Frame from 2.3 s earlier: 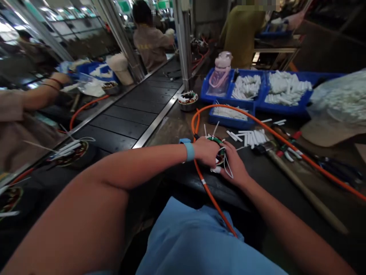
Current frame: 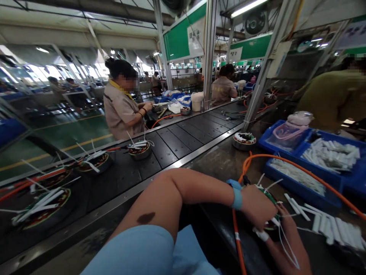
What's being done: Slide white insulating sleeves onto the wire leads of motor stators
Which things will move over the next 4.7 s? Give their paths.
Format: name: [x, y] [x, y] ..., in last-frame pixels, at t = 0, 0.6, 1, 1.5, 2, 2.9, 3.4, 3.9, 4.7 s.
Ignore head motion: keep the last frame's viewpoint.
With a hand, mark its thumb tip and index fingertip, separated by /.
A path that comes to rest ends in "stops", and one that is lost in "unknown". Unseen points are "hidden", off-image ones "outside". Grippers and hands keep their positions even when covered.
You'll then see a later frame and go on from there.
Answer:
motor stator with orange cable: [266, 208] [269, 214] [267, 211] [262, 202] [261, 202] [262, 205] [264, 206] [261, 202] [259, 203]
left hand: [267, 233]/[262, 219] [265, 233]/[263, 221] [268, 233]/[269, 217] [246, 206]/[251, 198] [253, 209]/[254, 194] [253, 201]/[254, 199] [258, 208]/[259, 211] [253, 193]/[264, 187] [243, 202]/[263, 201]
right hand: [263, 230]/[277, 207] [264, 231]/[277, 207] [262, 229]/[278, 205] [292, 223]/[293, 219] [265, 201]/[251, 198] [268, 214]/[261, 194] [282, 222]/[268, 208] [274, 215]/[268, 211] [274, 234]/[261, 209]

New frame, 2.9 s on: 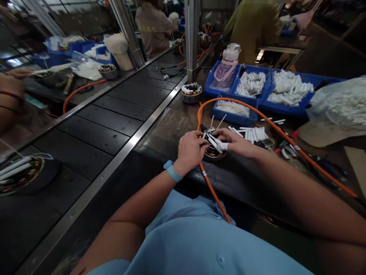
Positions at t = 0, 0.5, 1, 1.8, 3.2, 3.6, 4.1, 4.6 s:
white insulating sleeve: hidden hidden hidden hidden hidden hidden [249, 134] [217, 166]
left hand: [208, 146]/[209, 144] [213, 149]/[213, 151] [206, 141]/[213, 131] [201, 151]/[214, 143] [209, 158]/[213, 150] [210, 157]/[216, 143] [212, 158]/[216, 141] [212, 159]/[216, 142]
right hand: [219, 150]/[213, 137] [228, 150]/[219, 145] [224, 148]/[219, 148] [225, 160]/[215, 148] [224, 157]/[219, 150] [234, 153]/[227, 141] [250, 141]/[251, 134] [227, 184]/[216, 175]

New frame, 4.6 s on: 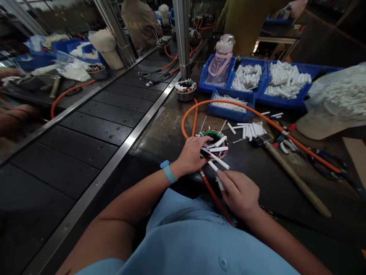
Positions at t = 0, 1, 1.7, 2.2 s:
white insulating sleeve: [214, 167] [217, 155] [218, 154] hidden
left hand: [209, 159]/[212, 141] [211, 155]/[211, 145] [209, 155]/[217, 136] [215, 153]/[214, 150]
right hand: [225, 185]/[214, 177] [216, 165]/[217, 152] [227, 163]/[226, 156] [225, 153]/[221, 137]

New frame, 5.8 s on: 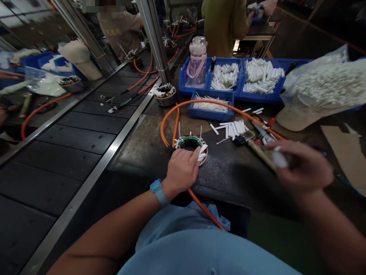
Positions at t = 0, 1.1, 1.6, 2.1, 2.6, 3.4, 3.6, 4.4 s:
thin white lacing cord: hidden [207, 169] [207, 164] [206, 162] [206, 162] hidden hidden hidden
left hand: [199, 163]/[201, 149] [200, 162]/[201, 143] [199, 161]/[206, 153] [199, 162]/[206, 153] [198, 163]/[205, 153] [198, 163]/[205, 153] [200, 164]/[198, 152] [203, 171]/[193, 162]
right hand: [274, 153]/[272, 146] [214, 178]/[209, 176] [209, 172]/[214, 163] [205, 168]/[210, 160] [205, 168]/[210, 160] [206, 163]/[205, 162] [204, 159]/[208, 162] [201, 147]/[199, 151]

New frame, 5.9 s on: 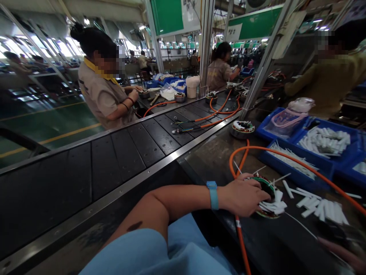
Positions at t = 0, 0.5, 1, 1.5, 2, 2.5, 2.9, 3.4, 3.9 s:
thin white lacing cord: hidden hidden hidden [282, 248] [283, 217] [282, 222] hidden hidden hidden
left hand: [264, 211]/[271, 203] [259, 210]/[271, 203] [266, 212]/[274, 202] [265, 208]/[275, 194] [269, 208]/[279, 208] [269, 211]/[283, 213] [268, 212]/[282, 210] [273, 224]/[264, 206] [274, 221]/[267, 208]

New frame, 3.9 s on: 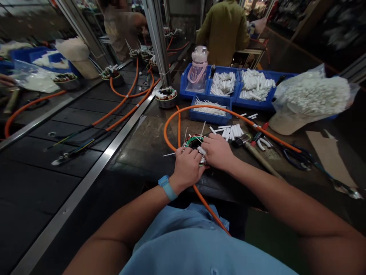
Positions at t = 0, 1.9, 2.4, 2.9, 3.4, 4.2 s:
thin white lacing cord: hidden hidden [220, 183] [218, 180] [210, 168] [209, 170]
left hand: [208, 165]/[201, 159] [199, 163]/[204, 153] [205, 162]/[204, 158] [205, 163]/[205, 158] [205, 162]/[211, 158] [204, 164]/[213, 159]
right hand: [204, 150]/[205, 153] [314, 112]/[319, 102] [244, 218]/[239, 221] [236, 211]/[232, 212] [213, 173]/[218, 165] [209, 165]/[216, 162]

